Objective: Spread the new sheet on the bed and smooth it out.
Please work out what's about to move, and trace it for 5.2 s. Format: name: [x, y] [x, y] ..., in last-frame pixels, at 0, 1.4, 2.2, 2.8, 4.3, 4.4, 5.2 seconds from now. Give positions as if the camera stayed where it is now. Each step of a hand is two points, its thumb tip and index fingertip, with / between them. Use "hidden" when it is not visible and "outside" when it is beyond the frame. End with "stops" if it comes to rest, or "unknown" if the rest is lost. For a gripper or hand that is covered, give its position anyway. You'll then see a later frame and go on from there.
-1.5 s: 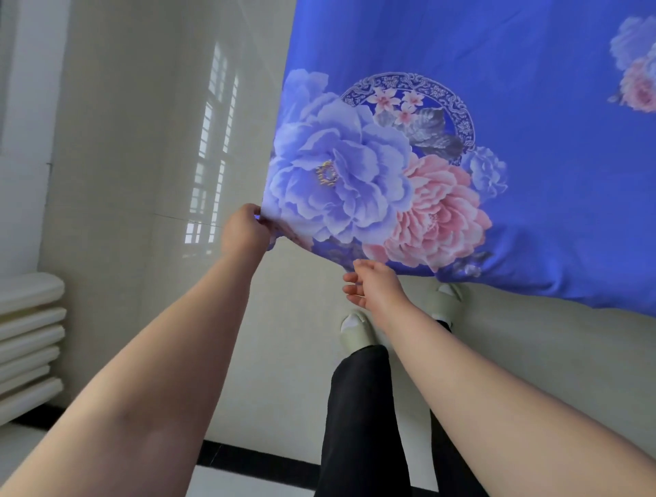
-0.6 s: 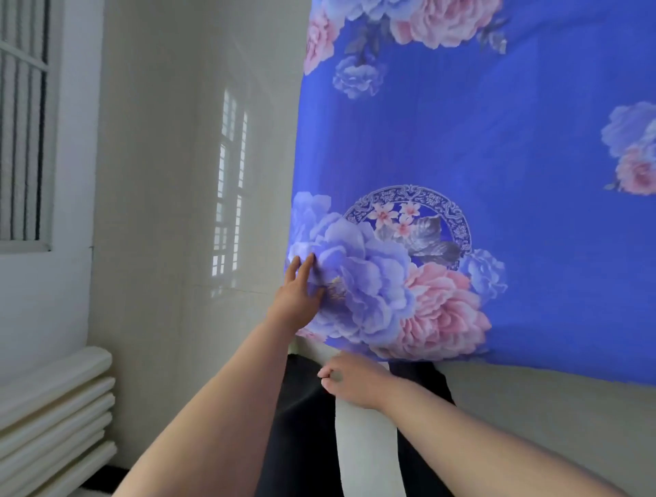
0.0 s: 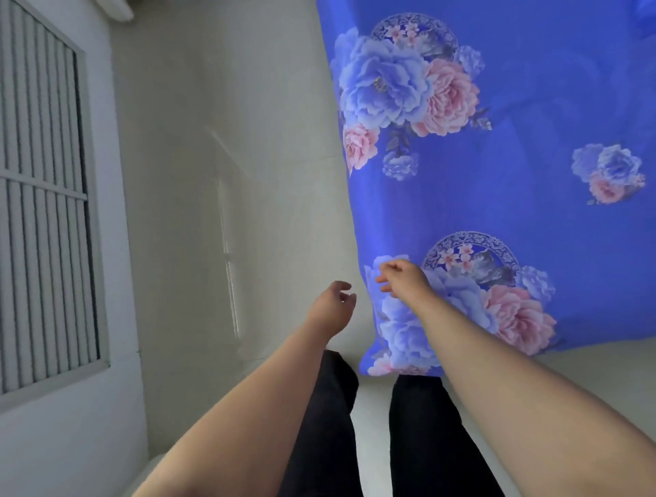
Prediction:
blue floral bed sheet: [497, 174] [497, 174] [497, 174] [497, 174] outside outside outside
left hand: [350, 294]/[346, 286] outside outside outside outside outside unknown
right hand: [382, 267]/[379, 273] outside outside outside outside outside outside

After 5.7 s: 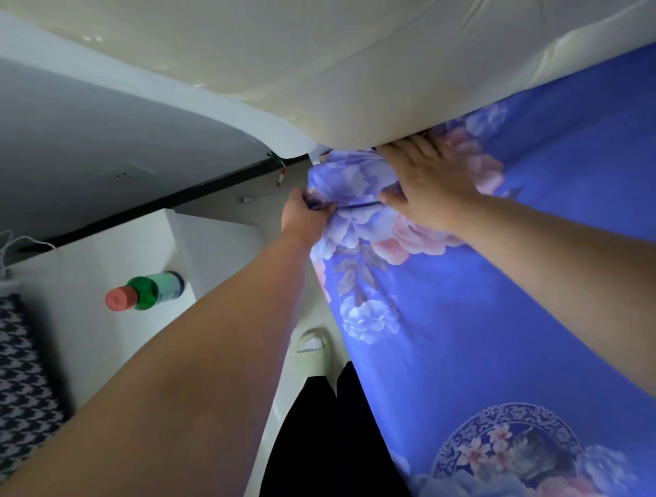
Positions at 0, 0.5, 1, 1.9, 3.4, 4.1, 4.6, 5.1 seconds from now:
blue floral bed sheet: [482, 297] [511, 255] [531, 286] outside outside outside outside outside
left hand: [332, 201]/[317, 195] [368, 203]/[367, 164] [335, 207]/[312, 170] outside outside outside outside outside
right hand: [385, 192]/[386, 152] [377, 196]/[367, 170] [382, 251]/[378, 250] outside outside outside outside outside

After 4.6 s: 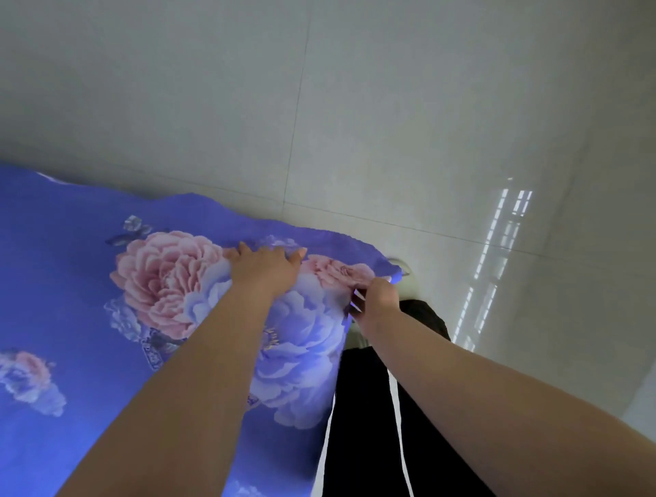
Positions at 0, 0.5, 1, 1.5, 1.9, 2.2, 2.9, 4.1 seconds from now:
blue floral bed sheet: [144, 318] [150, 324] [148, 308] [149, 393] [135, 374] [109, 363] [68, 334] [68, 334]
left hand: [298, 251]/[280, 252] [364, 263]/[352, 278] [321, 269]/[341, 245] [291, 324]/[269, 336] [303, 287]/[286, 274] [302, 319]/[289, 274] [198, 268]/[218, 251] outside
right hand: [375, 278]/[352, 278] [387, 234]/[343, 246] [309, 311]/[327, 280] [253, 405]/[277, 345] [312, 309]/[315, 313] [331, 292]/[358, 280] [256, 202]/[270, 207] unknown

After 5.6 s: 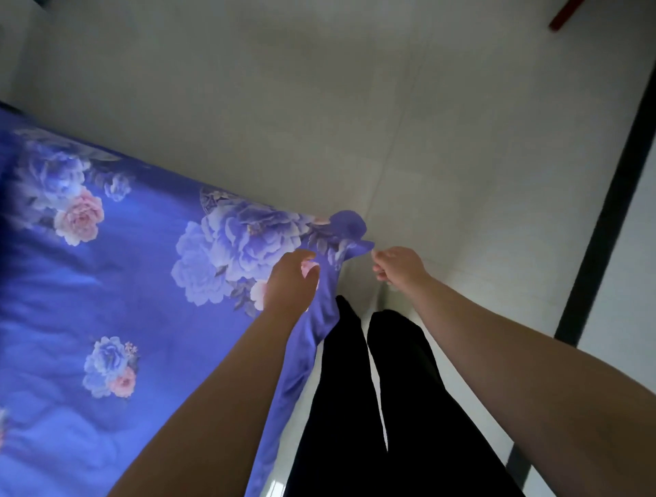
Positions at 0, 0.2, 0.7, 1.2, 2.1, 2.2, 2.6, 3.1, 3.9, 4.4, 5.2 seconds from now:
blue floral bed sheet: [144, 287] [144, 287] [214, 257] [215, 256] [220, 260] [216, 262] [222, 270] [230, 297] [198, 274] [162, 377] [162, 377]
left hand: [319, 269]/[319, 258] [319, 243]/[315, 232] [331, 224]/[327, 213] [344, 245]/[330, 219] [323, 223]/[316, 212] [323, 228]/[322, 221] [325, 226]/[319, 234] [297, 235]/[284, 240] [312, 235]/[309, 223] [320, 239]/[321, 235] [245, 45]/[255, 37]
right hand: [373, 252]/[376, 265] [372, 237]/[363, 254] [366, 234]/[365, 240] [351, 232]/[346, 225] [338, 237]/[334, 242] [343, 231]/[342, 232] [326, 223]/[322, 237] [289, 271]/[295, 258] [329, 248]/[323, 262] [341, 240]/[354, 243] outside

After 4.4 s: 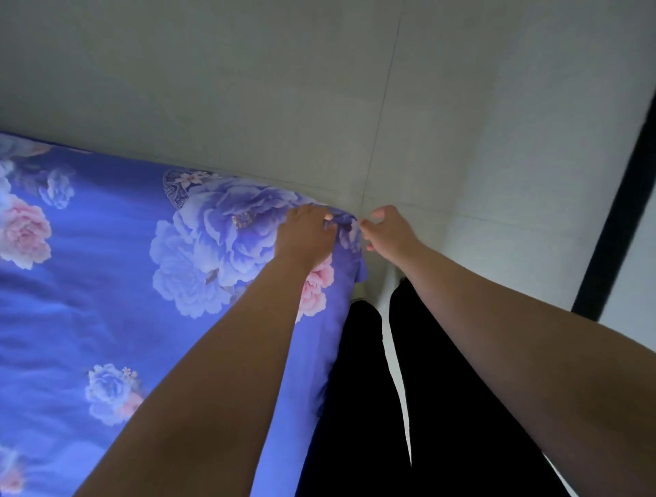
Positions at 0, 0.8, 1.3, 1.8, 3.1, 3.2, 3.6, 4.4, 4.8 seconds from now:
blue floral bed sheet: [154, 297] [154, 297] [154, 297] [154, 297] [154, 297] [154, 297] [154, 297] outside outside
left hand: [327, 223]/[327, 216] outside outside outside outside outside outside outside outside
right hand: [354, 218]/[369, 218] outside outside outside outside outside outside outside outside

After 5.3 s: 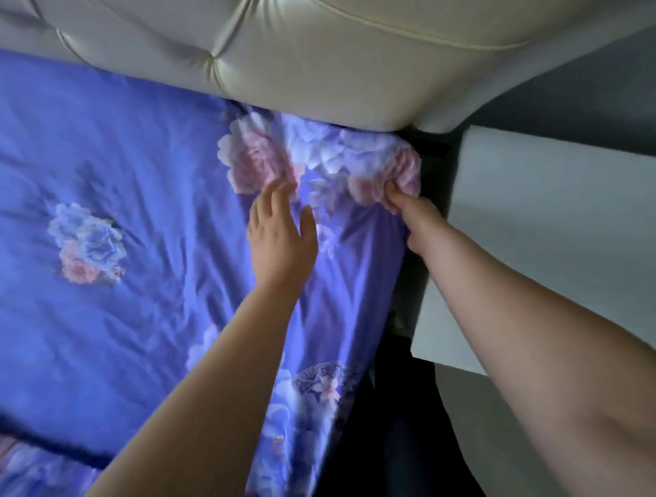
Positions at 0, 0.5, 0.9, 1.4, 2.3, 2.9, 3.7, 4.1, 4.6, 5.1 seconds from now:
blue floral bed sheet: [184, 256] [181, 274] [199, 304] [193, 410] [205, 461] outside outside outside outside outside
blue floral pillow: [41, 473] [41, 473] [41, 473] outside outside outside outside outside outside hidden
left hand: [303, 207]/[290, 186] [246, 344]/[220, 325] [275, 365]/[249, 343] outside outside outside outside outside outside outside
right hand: [372, 184]/[376, 199] [245, 342]/[220, 324] [294, 227]/[294, 189] outside/[266, 493] [267, 459]/[252, 429] outside/[195, 487] outside outside outside outside

